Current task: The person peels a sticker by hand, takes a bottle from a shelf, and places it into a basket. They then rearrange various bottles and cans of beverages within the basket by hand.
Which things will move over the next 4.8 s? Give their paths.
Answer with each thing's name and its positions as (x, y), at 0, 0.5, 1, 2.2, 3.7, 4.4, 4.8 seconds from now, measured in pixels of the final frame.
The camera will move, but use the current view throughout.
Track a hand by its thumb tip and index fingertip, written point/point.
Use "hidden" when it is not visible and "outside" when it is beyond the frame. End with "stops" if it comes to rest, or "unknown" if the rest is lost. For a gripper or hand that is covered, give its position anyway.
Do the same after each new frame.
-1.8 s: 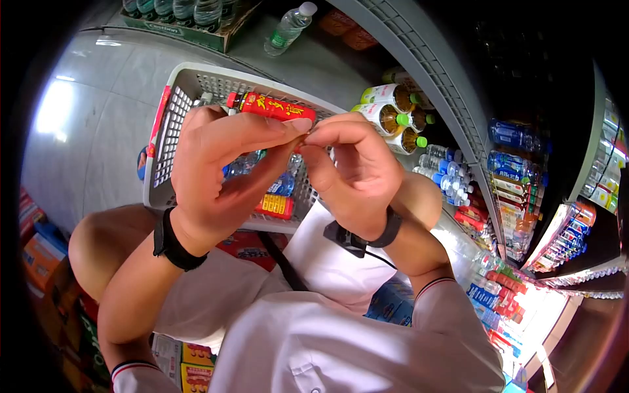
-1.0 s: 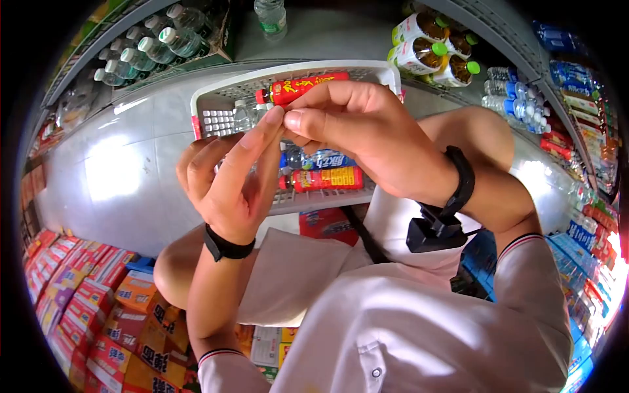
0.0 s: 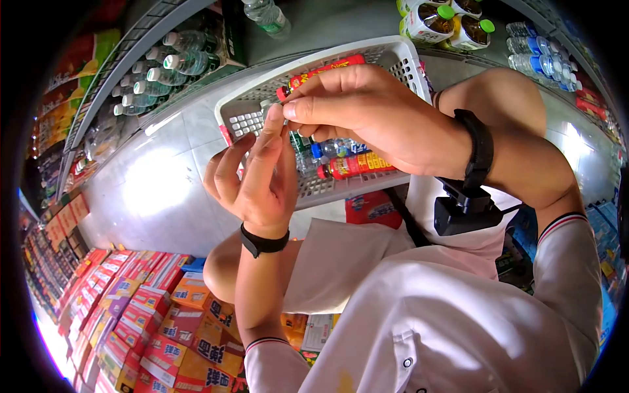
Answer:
left hand: (282, 130)/(274, 133) (283, 127)/(274, 125) (294, 123)/(291, 120) (260, 141)/(224, 126) (269, 134)/(232, 121) (239, 137)/(215, 106) (242, 141)/(213, 111)
right hand: (292, 109)/(285, 118) (295, 105)/(291, 120) (304, 104)/(302, 122) (293, 146)/(291, 137) (290, 129)/(282, 126) (279, 124)/(265, 126) (282, 126)/(269, 127)

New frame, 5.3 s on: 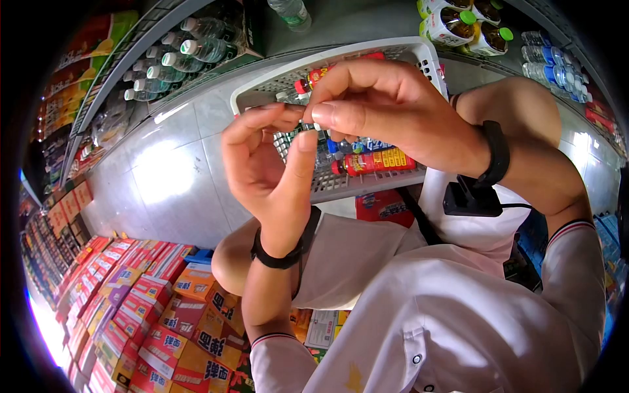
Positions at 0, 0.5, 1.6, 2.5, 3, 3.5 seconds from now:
left hand: (310, 132)/(267, 107) (311, 126)/(279, 113) (273, 106)/(290, 96) (243, 121)/(264, 107) (212, 157)/(246, 155) (223, 204)/(247, 195)
right hand: (330, 117)/(314, 117) (332, 112)/(304, 112) (332, 107)/(308, 106) (336, 100)/(315, 96) (334, 102)/(313, 98) (336, 103)/(320, 105)

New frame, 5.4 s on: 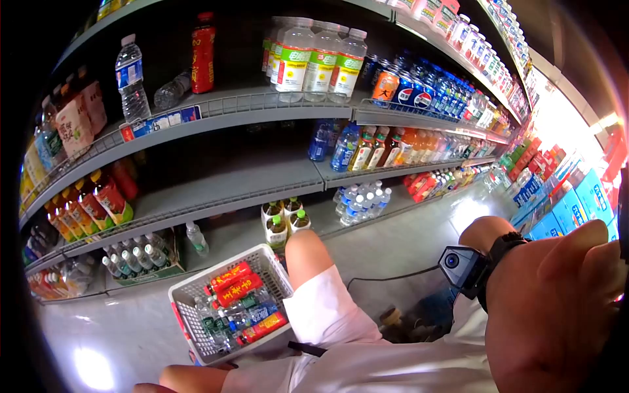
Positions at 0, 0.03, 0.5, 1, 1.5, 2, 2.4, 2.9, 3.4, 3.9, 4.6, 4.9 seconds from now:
clear bottle with green and white label: (295, 61) (295, 61) (295, 61) (295, 61) (295, 61) (364, 19) (407, 17) (204, 268) (220, 303) (242, 306) (239, 303) (245, 307)

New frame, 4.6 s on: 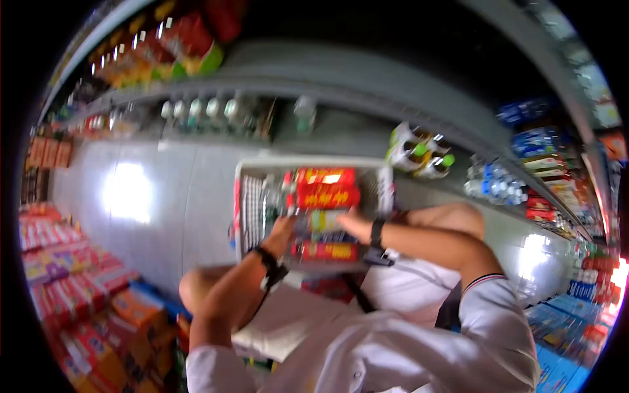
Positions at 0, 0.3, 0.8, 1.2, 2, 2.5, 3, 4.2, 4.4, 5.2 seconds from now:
clear bottle with green and white label: hidden hidden hidden hidden (419, 67) (299, 190) (302, 190) (304, 193) (307, 195) (312, 198)
left hand: (295, 218)/(297, 219) (297, 206)/(292, 200) (303, 207)/(302, 201) (301, 205)/(300, 197) (272, 195)/(282, 187) (282, 199)/(288, 190) (292, 205)/(289, 188) (266, 195)/(281, 191) stops
right hand: (334, 219)/(331, 218) (340, 202)/(344, 193) unknown

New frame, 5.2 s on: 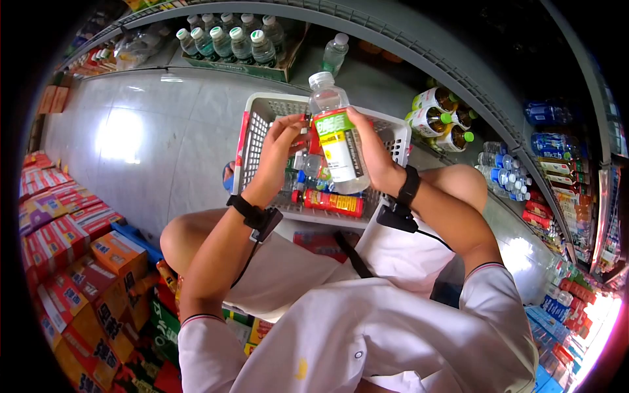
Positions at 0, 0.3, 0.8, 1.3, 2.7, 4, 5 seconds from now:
clear bottle with green and white label: (313, 167) (313, 167) (313, 167) (313, 167) (313, 167) (344, 167) (344, 168)
clear bottle with green and white label: (338, 136) (329, 163) (334, 186) (330, 191) (337, 192) stops
left hand: (293, 124)/(303, 119) (288, 137)/(291, 134) (309, 181)/(304, 176) (312, 184)/(312, 188) (314, 180)/(311, 185) (317, 177)/(318, 181) (315, 149)/(307, 144)
right hand: (353, 110)/(323, 130) (325, 147)/(327, 167) (333, 200)/(347, 180) (335, 191)/(332, 179) (366, 204)/(375, 187) (359, 187)/(371, 159) (358, 155)/(375, 135)

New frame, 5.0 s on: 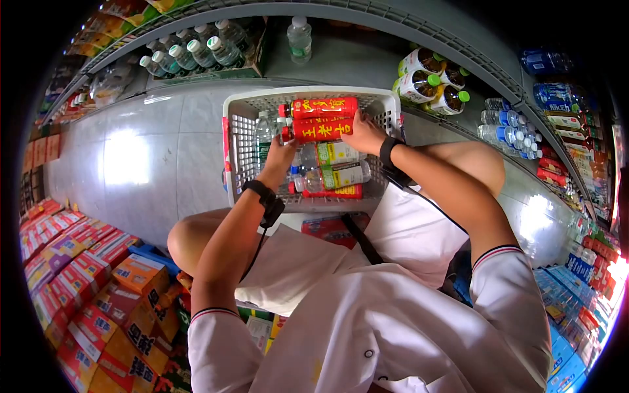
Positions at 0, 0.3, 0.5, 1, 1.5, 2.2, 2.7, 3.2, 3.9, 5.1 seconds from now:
left hand: (297, 140)/(289, 135) (302, 135)/(298, 133) (301, 138)/(298, 134) (307, 135)/(303, 134) (308, 136)/(304, 133) (294, 130)/(295, 130) (294, 136)/(292, 139) (297, 142)/(298, 147) (298, 145)/(289, 145) (299, 159)/(298, 167)
right hand: (344, 136)/(360, 111) (341, 119)/(357, 106) (342, 115)/(359, 100) (341, 116)/(358, 101) (337, 124)/(355, 106) (345, 125)/(365, 113) (344, 129)/(360, 115) (342, 148)/(348, 145) (343, 142)/(356, 131) (342, 162)/(347, 159)

